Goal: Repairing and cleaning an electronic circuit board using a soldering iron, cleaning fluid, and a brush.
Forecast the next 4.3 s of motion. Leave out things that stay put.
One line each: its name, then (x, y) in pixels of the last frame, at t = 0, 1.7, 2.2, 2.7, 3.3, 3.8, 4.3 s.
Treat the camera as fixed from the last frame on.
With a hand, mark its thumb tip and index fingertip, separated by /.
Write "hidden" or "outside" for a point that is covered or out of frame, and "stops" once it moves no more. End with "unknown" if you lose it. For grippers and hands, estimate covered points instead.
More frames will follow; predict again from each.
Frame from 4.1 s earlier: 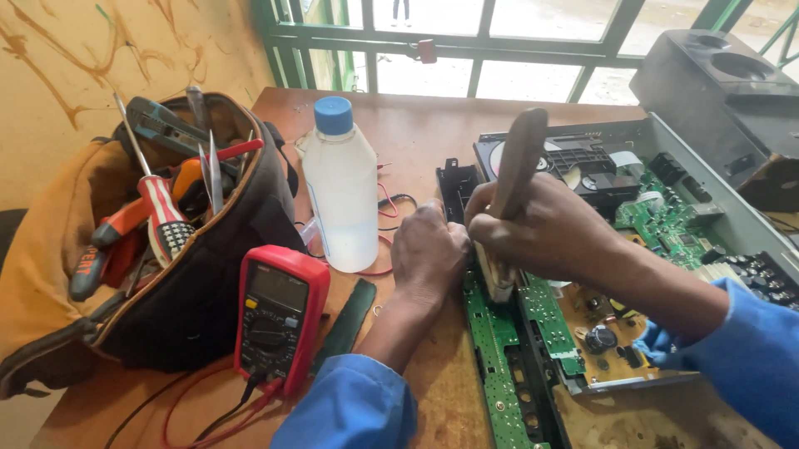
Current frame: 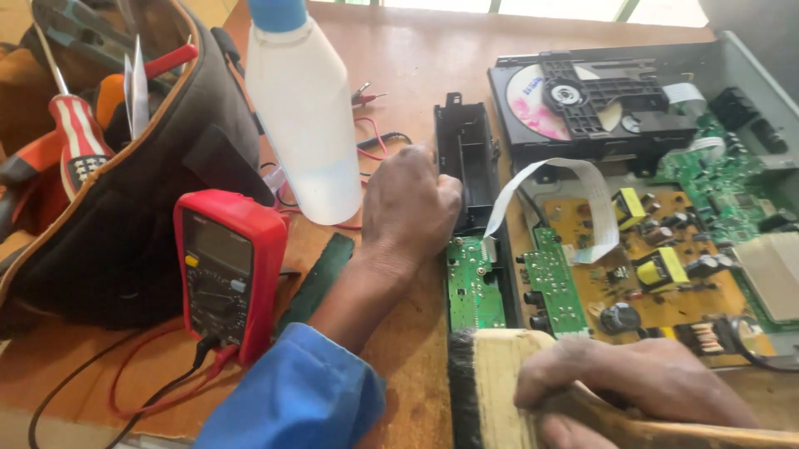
wooden-handled paintbrush: (568, 402) hidden hidden hidden outside stops
thin tangled solder wire: hidden (379, 275) hidden hidden hidden outside outside
left hand: (438, 183)/(428, 195) outside (507, 234)/(525, 189) (401, 284)/(401, 286) outside outside outside

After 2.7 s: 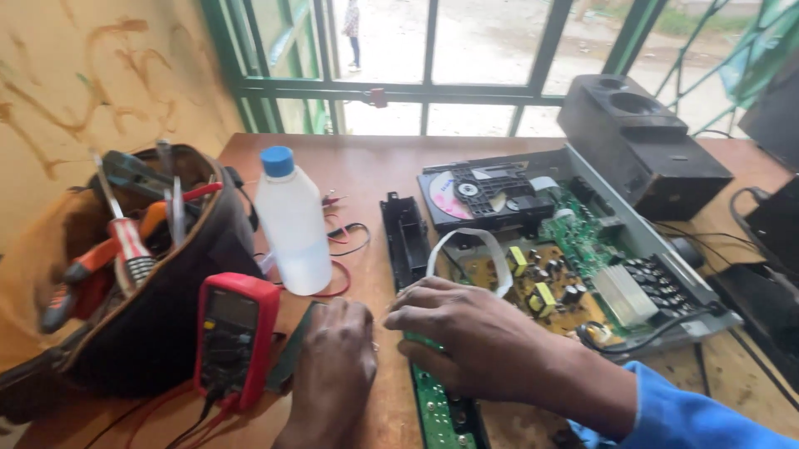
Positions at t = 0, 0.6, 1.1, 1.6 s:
thin tangled solder wire: hidden hidden (779, 334) (736, 307)
left hand: (367, 329)/(367, 331) (619, 296)/(606, 307) outside (791, 295)/(772, 305)
right hand: (398, 351)/(383, 331) (634, 294)/(642, 319) outside outside

